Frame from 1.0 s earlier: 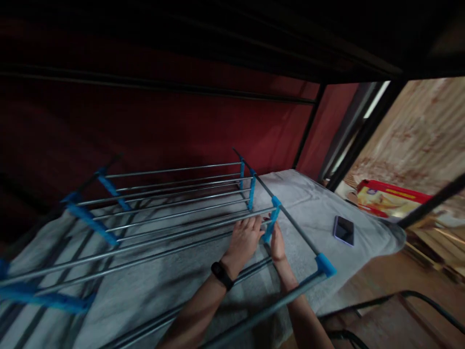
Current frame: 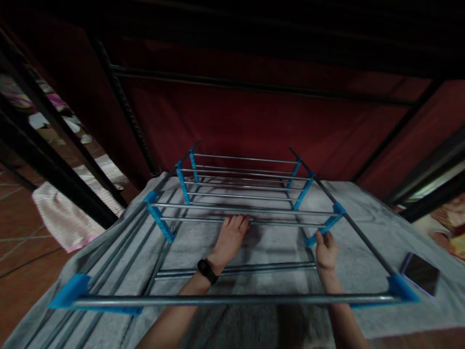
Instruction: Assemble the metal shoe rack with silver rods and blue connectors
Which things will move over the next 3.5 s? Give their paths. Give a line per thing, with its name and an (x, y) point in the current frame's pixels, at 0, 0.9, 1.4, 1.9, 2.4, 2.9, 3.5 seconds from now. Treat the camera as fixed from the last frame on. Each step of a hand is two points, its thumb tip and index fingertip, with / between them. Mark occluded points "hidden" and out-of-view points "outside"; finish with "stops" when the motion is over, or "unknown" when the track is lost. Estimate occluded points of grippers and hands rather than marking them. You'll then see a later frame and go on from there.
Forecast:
silver metal rod: (238, 268) (244, 274) (242, 267) (239, 251) (239, 246) (240, 243) (242, 241)
left hand: (246, 230)/(249, 222) (228, 281)/(235, 277) (230, 272)/(230, 270) (234, 255)/(233, 253) (233, 250)/(234, 249) (234, 249)/(234, 248) (234, 246)/(236, 244)

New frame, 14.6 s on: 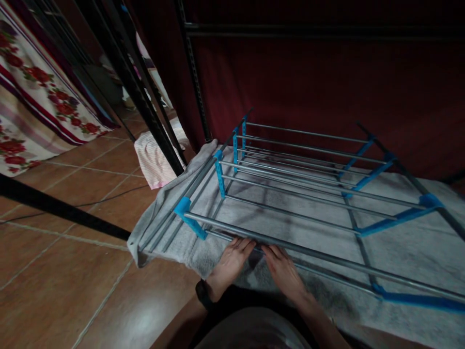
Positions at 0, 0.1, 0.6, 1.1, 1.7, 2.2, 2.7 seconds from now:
left hand: (246, 254)/(257, 247) (241, 256)/(251, 249) (207, 237)/(205, 231) (205, 240)/(205, 236) (204, 242)/(207, 235) (204, 243)/(207, 232) (207, 241)/(209, 234)

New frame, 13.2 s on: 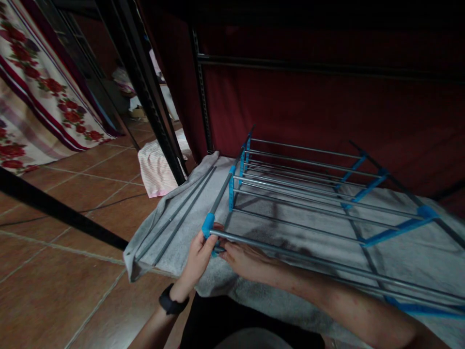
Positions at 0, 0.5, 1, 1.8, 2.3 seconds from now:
silver metal rod: (312, 273) (320, 274) (320, 274) (323, 279) (324, 279)
left hand: (216, 234)/(218, 232) (203, 228)/(207, 229) (213, 228)/(219, 228) (215, 230)/(223, 231) (213, 230)/(224, 228)

